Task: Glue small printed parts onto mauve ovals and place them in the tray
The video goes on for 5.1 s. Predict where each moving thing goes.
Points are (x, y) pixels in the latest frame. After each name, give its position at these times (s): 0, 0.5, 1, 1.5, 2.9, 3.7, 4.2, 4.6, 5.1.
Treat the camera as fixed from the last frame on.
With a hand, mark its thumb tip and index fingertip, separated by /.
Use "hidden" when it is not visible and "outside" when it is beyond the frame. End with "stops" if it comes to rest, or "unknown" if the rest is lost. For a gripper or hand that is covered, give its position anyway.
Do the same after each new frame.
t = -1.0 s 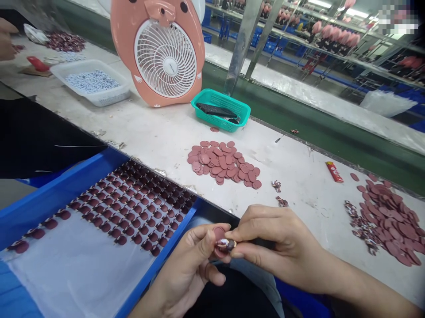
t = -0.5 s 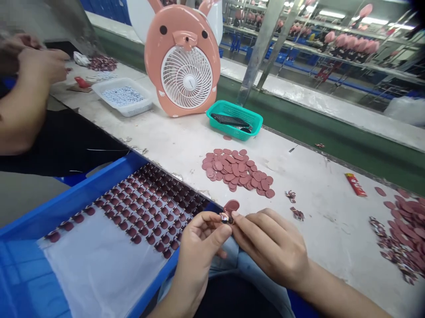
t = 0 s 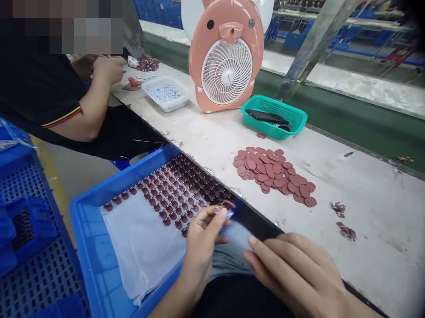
mauve oval with printed part: (226, 208) (167, 230) (169, 230) (173, 228) stops
mauve oval: hidden hidden hidden hidden (275, 229) (267, 233) (275, 240) stops
translucent glue bottle: (329, 165) (329, 165) (329, 165) (329, 165) (318, 236) (356, 268) (400, 304) (389, 295) (386, 295)
left hand: (224, 209)/(222, 211) (167, 229)/(165, 229) (171, 229)/(168, 228) (173, 219)/(168, 217) (287, 234)/(284, 235) (267, 231)/(264, 222) (278, 246)/(271, 228) stops
right hand: (252, 247)/(251, 241) (273, 243)/(270, 241) (278, 240)/(275, 237) (328, 223)/(333, 215) (288, 232)/(296, 227) unknown

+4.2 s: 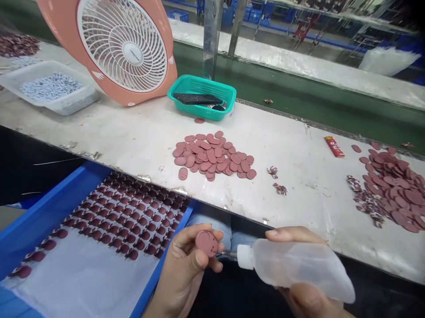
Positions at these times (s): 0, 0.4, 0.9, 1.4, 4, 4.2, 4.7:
mauve oval: (207, 243) (206, 243) (205, 243) (205, 244) hidden (244, 231) (243, 234)
small printed part: (280, 189) (280, 189) (280, 189) (280, 189) (273, 200) (262, 221) (249, 228)
translucent glue bottle: (296, 268) (289, 262) (288, 262) (288, 261) (275, 141) stops
right hand: (299, 286)/(276, 237) (287, 282)/(270, 234) (286, 278)/(267, 235) (287, 278)/(269, 234) (277, 200)/(270, 198) (269, 228)/(264, 219) (256, 237)/(255, 232)

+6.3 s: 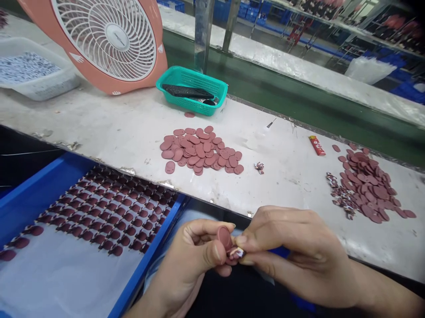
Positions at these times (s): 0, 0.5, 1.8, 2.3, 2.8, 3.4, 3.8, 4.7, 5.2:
mauve oval: (225, 240) (223, 239) (211, 234) (209, 222) (186, 184) (167, 212) (179, 243) (162, 218) (113, 260)
small printed part: (235, 254) (232, 251) (216, 237) (210, 228) (183, 188) (170, 222) (186, 248) (165, 222) (106, 265)
small printed part: hidden (268, 95) (268, 95) (268, 95) (274, 118) (279, 138) (276, 162) stops
left hand: (228, 245)/(232, 233) (223, 241)/(227, 230) (212, 233)/(216, 227) (206, 224)/(215, 217) (170, 183)/(190, 182) (153, 212)/(180, 205) (171, 238)/(198, 222) (175, 219)/(175, 220) (112, 261)/(113, 262)
right hand: (242, 256)/(237, 259) (238, 255)/(233, 254) (221, 243)/(216, 241) (218, 246)/(216, 238) (282, 89)/(285, 87) (280, 137)/(279, 137) (216, 248)/(208, 231) (180, 223)/(170, 223) (204, 232)/(195, 235)

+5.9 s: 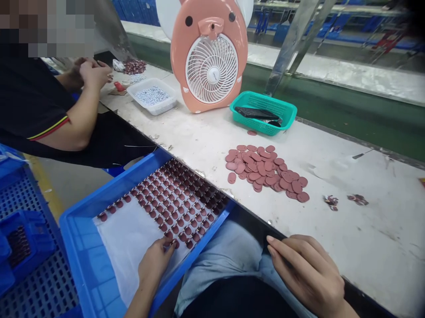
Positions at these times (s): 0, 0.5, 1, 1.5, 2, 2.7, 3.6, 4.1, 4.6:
translucent glue bottle: (339, 168) (339, 168) (348, 187) (278, 214) (298, 225) (372, 256) (417, 304) (407, 305) (405, 301)
mauve oval: (232, 178) (232, 178) (231, 188) (241, 199) (274, 225) (268, 216) (280, 232) stops
left hand: (173, 243)/(172, 244) (228, 188)/(225, 179) (233, 186)/(233, 184) (239, 197)/(246, 189) (280, 227)/(279, 214) (277, 211)/(263, 201) (282, 230)/(278, 215) stops
right hand: (275, 244)/(271, 240) (327, 174)/(354, 161) (320, 185)/(325, 180) (255, 213)/(263, 209) (277, 231)/(277, 213) (348, 258)/(350, 232) (403, 310)/(373, 255) (396, 305)/(367, 255) (382, 296)/(367, 252)

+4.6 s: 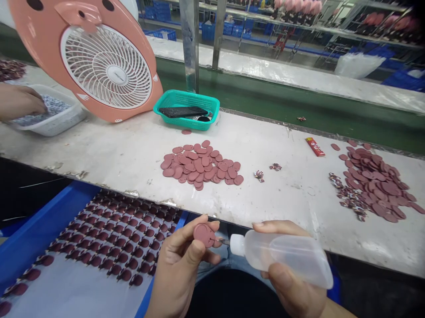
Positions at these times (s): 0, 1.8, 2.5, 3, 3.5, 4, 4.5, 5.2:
translucent glue bottle: (284, 256) (244, 147) stops
mauve oval: (204, 236) hidden hidden (219, 240) (219, 248) (218, 248) (221, 261) (224, 260)
small printed part: hidden (247, 92) (266, 92) (239, 229) (228, 247) (227, 251) (230, 284) (228, 284)
right hand: (266, 264)/(258, 227) (259, 124)/(258, 117) (259, 98)/(259, 97) (241, 242)/(235, 233) (231, 253)/(224, 243) (233, 253)/(226, 250) (242, 275)/(226, 277) (243, 277)/(228, 280)

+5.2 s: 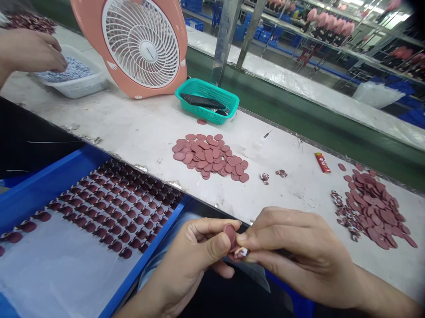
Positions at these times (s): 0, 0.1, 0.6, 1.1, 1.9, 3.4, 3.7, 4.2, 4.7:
translucent glue bottle: (257, 147) (257, 147) (257, 147) (257, 147) (257, 147) (257, 147) (257, 147) (257, 147) (262, 138)
mauve oval: (230, 238) (228, 237) (223, 229) (221, 229) (221, 209) (131, 263) (133, 262) hidden hidden
small printed part: (240, 254) (238, 250) (231, 236) (227, 235) (226, 214) (122, 266) (125, 263) hidden hidden
mauve oval: hidden hidden hidden hidden hidden hidden hidden (177, 155) (184, 172)
left hand: (236, 233)/(240, 228) (234, 230)/(240, 228) (226, 224)/(232, 225) (230, 226)/(229, 220) (211, 206)/(222, 201) (128, 262)/(133, 263) (130, 261)/(134, 263) (174, 167)/(176, 159) (183, 165)/(186, 170)
right hand: (247, 256)/(235, 254) (244, 253)/(232, 248) (238, 236)/(225, 231) (233, 235)/(225, 233) (231, 215)/(224, 210) (218, 222)/(212, 220) (227, 219)/(221, 215) (255, 149)/(264, 141) (250, 140)/(247, 141)

